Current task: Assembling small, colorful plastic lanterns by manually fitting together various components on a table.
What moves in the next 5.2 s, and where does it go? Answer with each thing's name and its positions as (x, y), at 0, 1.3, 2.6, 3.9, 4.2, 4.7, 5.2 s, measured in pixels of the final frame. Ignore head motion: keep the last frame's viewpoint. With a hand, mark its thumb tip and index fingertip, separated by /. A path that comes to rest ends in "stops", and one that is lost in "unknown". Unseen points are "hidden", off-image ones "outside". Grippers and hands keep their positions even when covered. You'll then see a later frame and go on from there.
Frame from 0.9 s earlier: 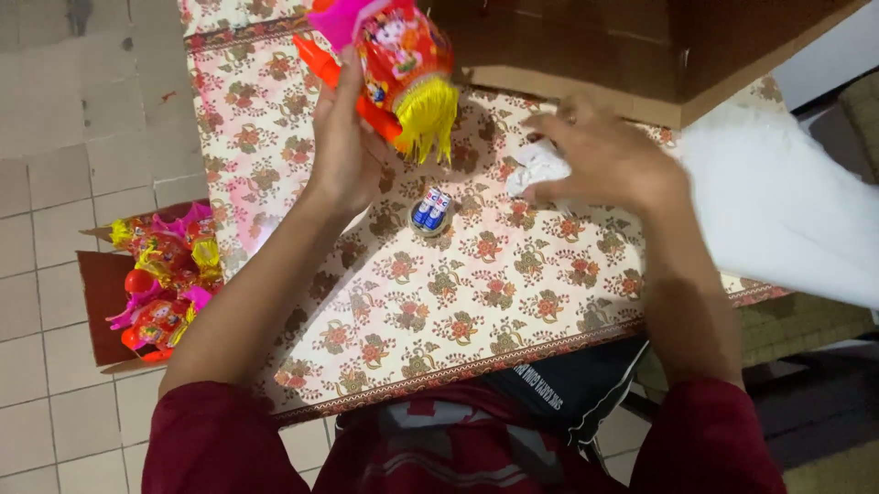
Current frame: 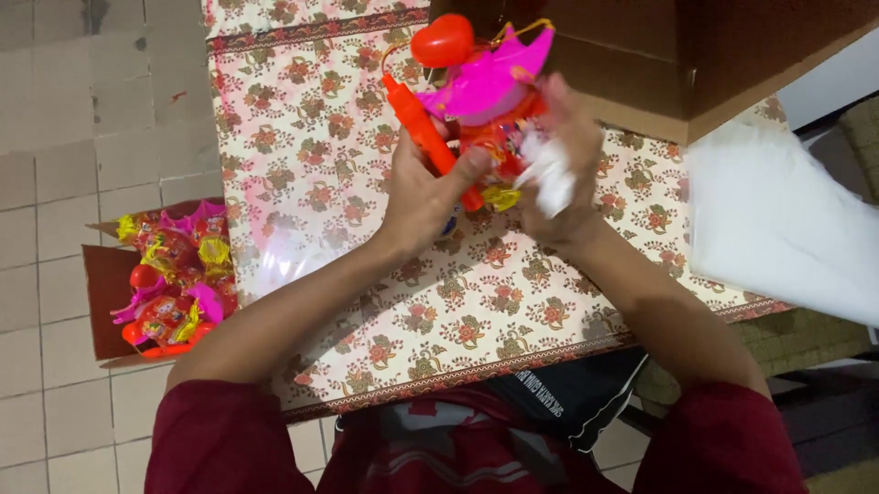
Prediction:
red plastic lantern with pink roof and orange handle: (492, 121) (506, 130) (496, 112) (514, 127) (501, 124) (466, 92) (490, 121)
crumpled white cloth: (548, 170) (570, 134) (511, 166) (597, 124) (578, 137) (533, 143) (540, 172)
left hand: (474, 168)/(448, 138) (512, 173)/(460, 113) (471, 143)/(437, 127) (468, 147)/(452, 103) (493, 163)/(452, 117) (437, 113)/(431, 78) (468, 139)/(469, 108)
right hand: (530, 153)/(517, 89) (550, 133)/(550, 92) (511, 197)/(509, 162) (561, 140)/(563, 104) (555, 146)/(544, 118) (509, 157)/(513, 116) (523, 182)/(551, 157)

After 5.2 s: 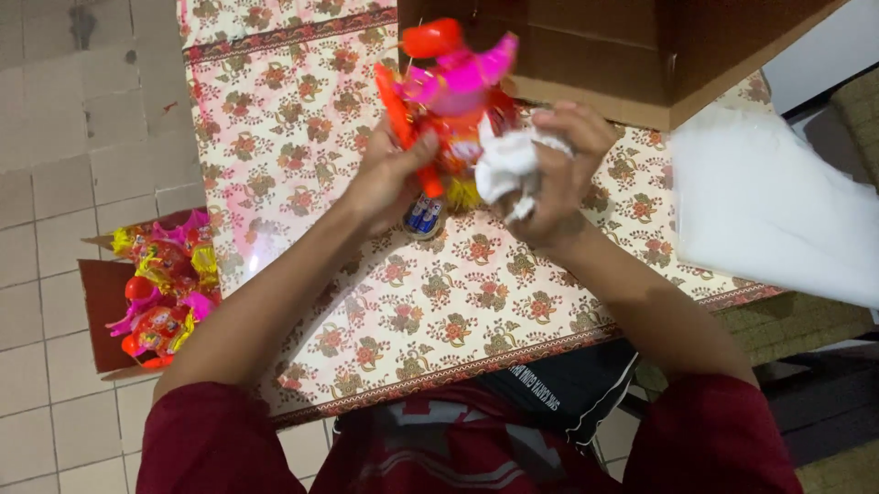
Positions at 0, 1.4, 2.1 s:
red plastic lantern with pink roof and orange handle: (461, 117) (449, 105) (481, 136)
crumpled white cloth: (511, 166) (568, 121) (558, 110)
left hand: (439, 136)/(442, 105) (396, 120)/(431, 112) (476, 194)/(442, 122)
right hand: (494, 177)/(523, 150) (587, 103)/(579, 84) (555, 120)/(583, 88)

